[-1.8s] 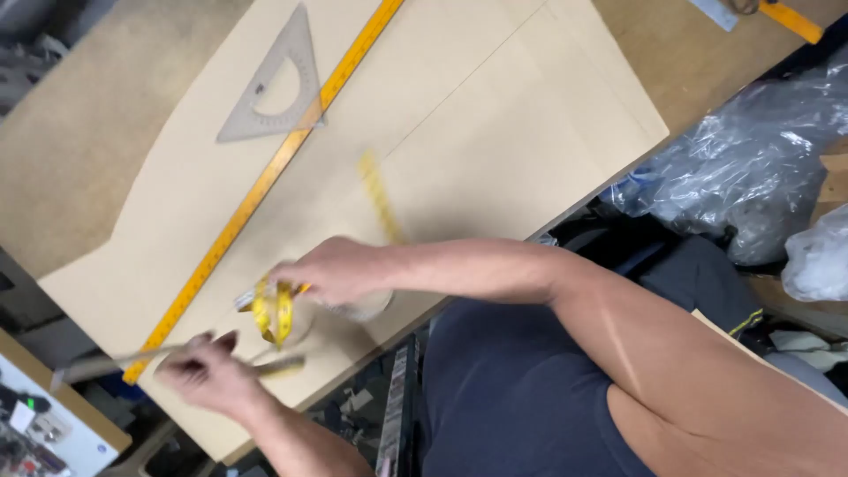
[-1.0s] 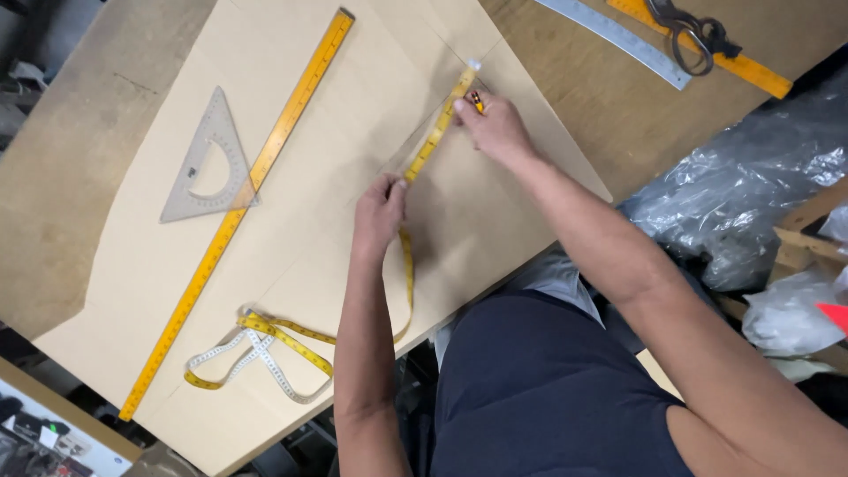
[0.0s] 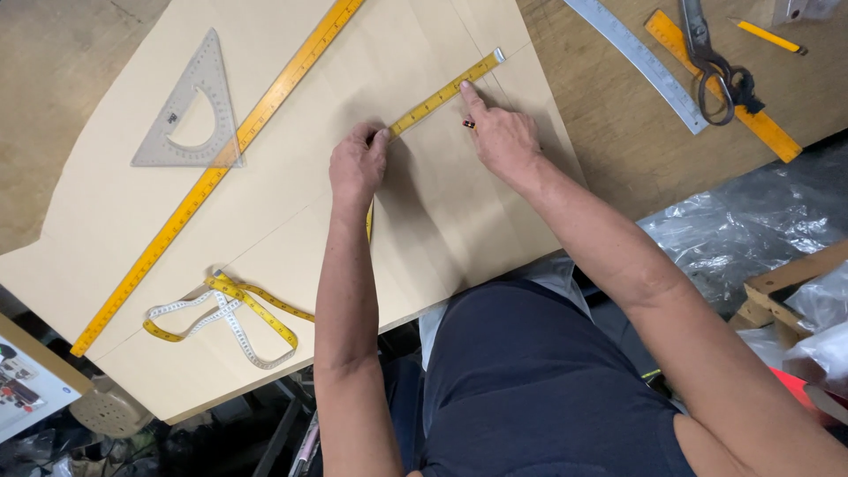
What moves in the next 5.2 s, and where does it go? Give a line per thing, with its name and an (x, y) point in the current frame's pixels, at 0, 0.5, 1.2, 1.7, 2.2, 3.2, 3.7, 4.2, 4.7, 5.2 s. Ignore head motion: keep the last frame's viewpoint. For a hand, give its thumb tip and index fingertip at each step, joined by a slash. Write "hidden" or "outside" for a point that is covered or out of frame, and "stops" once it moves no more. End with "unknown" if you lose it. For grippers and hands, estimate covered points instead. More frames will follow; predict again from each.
yellow and white measuring tape: (265, 305) (267, 304) (243, 301) (246, 305) (249, 310) (252, 296) (245, 306) (244, 308) (243, 304) (354, 167)
yellow pencil: (469, 123) (471, 123) (471, 123) (474, 125) (472, 117) (474, 159) (416, 168) (409, 166) (424, 182) (382, 193)
left hand: (382, 132)/(385, 141) (384, 132)/(387, 136) (355, 150)/(343, 167) (337, 179)/(343, 184) (341, 175)/(341, 183) (340, 171)/(337, 180) (340, 174)/(340, 178) (336, 174)/(338, 179) (335, 171)/(337, 179) (349, 168)/(347, 180)
right hand: (475, 131)/(467, 84) (477, 128)/(470, 85) (480, 130)/(471, 83) (486, 131)/(475, 84) (482, 124)/(473, 82) (459, 156)/(448, 153) (399, 168)/(386, 163) (396, 164)/(383, 159) (407, 176)/(400, 174) (371, 191)/(357, 167)

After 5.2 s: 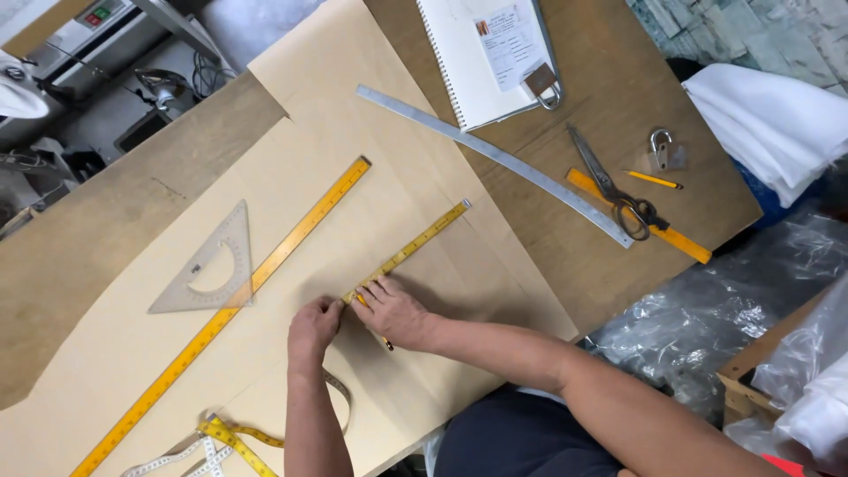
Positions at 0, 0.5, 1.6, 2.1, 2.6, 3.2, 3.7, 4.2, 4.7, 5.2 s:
yellow and white measuring tape: (347, 299) (238, 440) outside outside outside outside outside outside outside outside
yellow pencil: (372, 319) (364, 313) hidden hidden (224, 443) outside outside outside outside outside
left hand: (343, 301)/(340, 311) (339, 301)/(335, 312) outside outside outside outside outside outside outside outside

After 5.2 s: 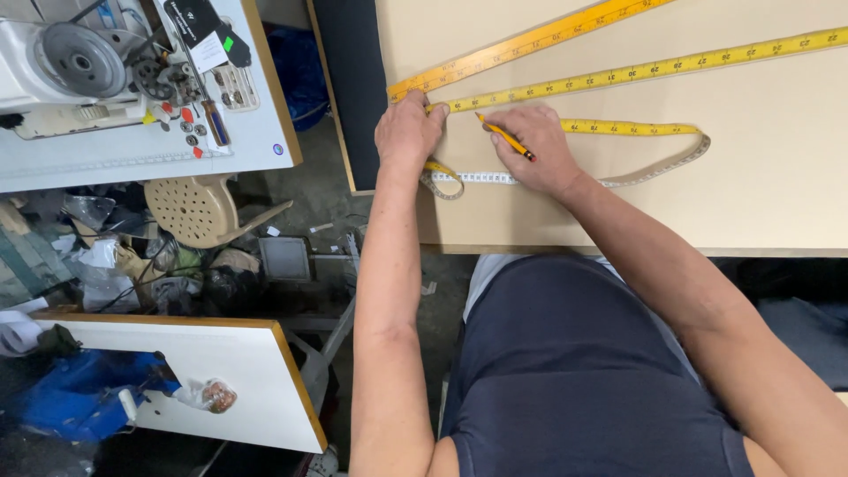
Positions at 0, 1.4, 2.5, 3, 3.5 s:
yellow and white measuring tape: (504, 97) (701, 72) (831, 73) (793, 90) (797, 72)
yellow pencil: (505, 136) (787, 176) outside outside outside
left hand: (443, 108)/(430, 112) (633, 89)/(641, 66) (638, 106)/(609, 110) (577, 136)/(553, 144) (571, 120)/(548, 127)
right hand: (493, 135)/(484, 121) (767, 179)/(777, 150) outside outside outside

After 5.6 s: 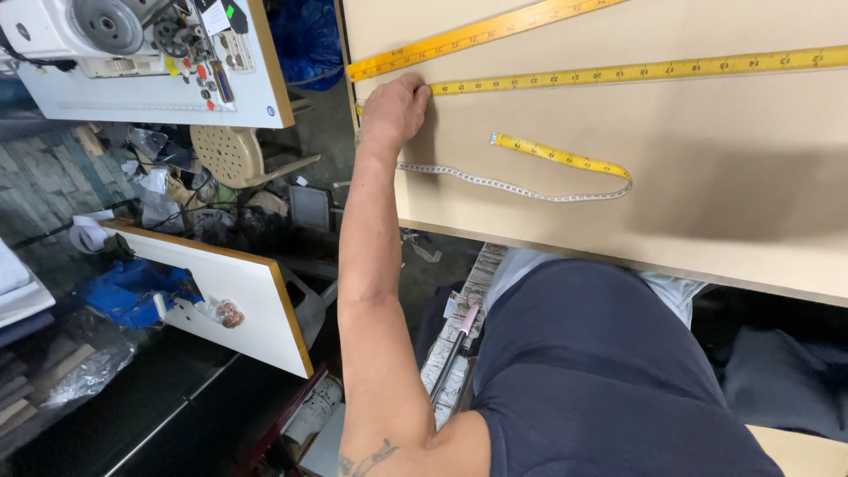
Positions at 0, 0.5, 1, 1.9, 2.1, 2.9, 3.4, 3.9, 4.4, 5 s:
yellow and white measuring tape: (510, 82) (518, 77) (535, 70) (537, 76) (540, 75) (546, 74) (552, 72) (550, 71) (553, 76) (599, 75)
yellow pencil: hidden hidden hidden (782, 122) (780, 120) (787, 117) (804, 117) (843, 116) outside outside
left hand: (424, 87)/(421, 97) (424, 84)/(417, 85) (425, 81)/(410, 79) (428, 89)/(412, 87) (430, 87)/(413, 87) (433, 83)/(417, 89) (435, 83)/(418, 88) (433, 83)/(417, 87) (434, 82)/(418, 87) (434, 90)/(424, 92)

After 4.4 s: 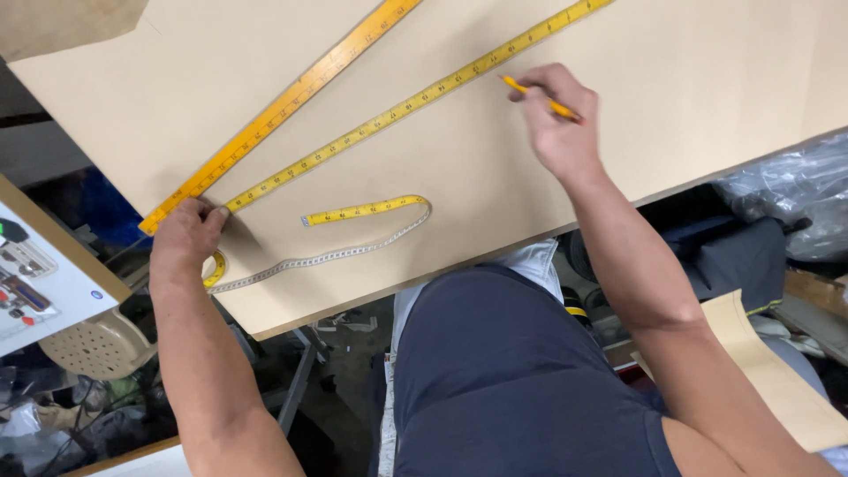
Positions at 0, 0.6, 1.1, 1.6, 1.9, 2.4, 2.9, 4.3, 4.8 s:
yellow and white measuring tape: (329, 151) (341, 140) (380, 170) (342, 185) (332, 189) (398, 227) (471, 220) hidden outside
yellow pencil: (542, 99) (571, 55) (581, 141) (549, 145) (564, 166) (614, 177) (724, 119) hidden hidden
left hand: (222, 206)/(214, 215) (229, 211)/(225, 214) (375, 200)/(358, 167) (399, 219)/(371, 189) (359, 260)/(300, 209) (377, 263)/(360, 238) (585, 188)/(576, 188) (591, 150)/(529, 136) (539, 142)/(487, 122)
right hand: (535, 89)/(519, 83) (552, 72)/(564, 32) (568, 153)/(569, 123) (539, 153)/(536, 142) (564, 183)/(555, 166) (599, 189)/(590, 162) (706, 127)/(693, 97) unknown

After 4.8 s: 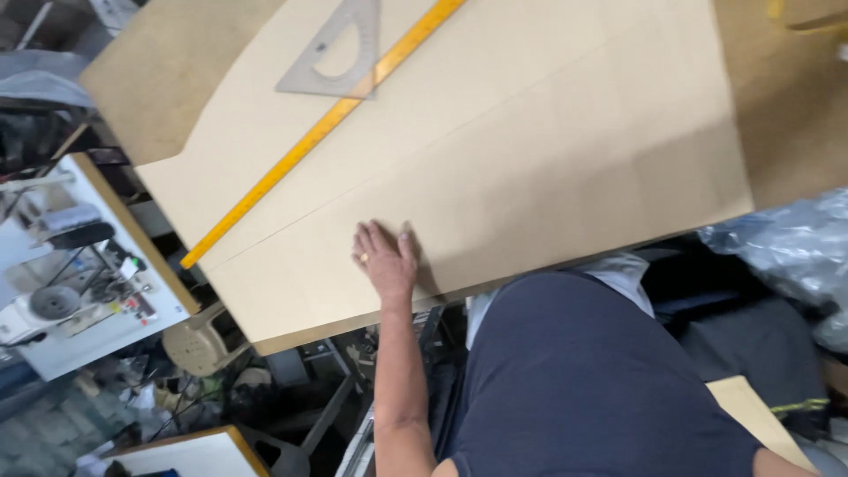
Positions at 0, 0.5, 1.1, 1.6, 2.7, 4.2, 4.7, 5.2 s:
yellow pencil: hidden (774, 196) (599, 209) (589, 199) (569, 174) (566, 171) (541, 121) (551, 138)
clear triangular set square: (338, 56) (348, 54) (407, 157) (492, 169) (501, 155) stops
left hand: (409, 233)/(371, 218) (340, 119)/(344, 76) (442, 188)/(422, 163) (520, 192)/(478, 161) (537, 168)/(499, 127) stops

